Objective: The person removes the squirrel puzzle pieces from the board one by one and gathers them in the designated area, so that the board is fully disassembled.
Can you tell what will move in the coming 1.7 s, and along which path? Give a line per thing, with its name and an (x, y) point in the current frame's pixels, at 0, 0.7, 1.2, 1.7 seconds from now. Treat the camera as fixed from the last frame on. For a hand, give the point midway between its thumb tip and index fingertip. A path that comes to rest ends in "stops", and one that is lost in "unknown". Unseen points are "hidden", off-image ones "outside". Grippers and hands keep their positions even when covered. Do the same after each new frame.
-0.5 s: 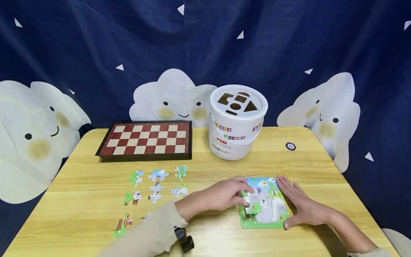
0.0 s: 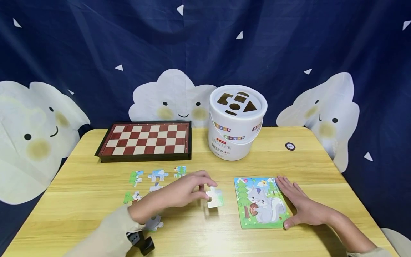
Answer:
green corner jigsaw piece: (215, 198) (186, 205) (180, 217) hidden
left hand: (212, 194) (185, 201) (180, 214) unknown

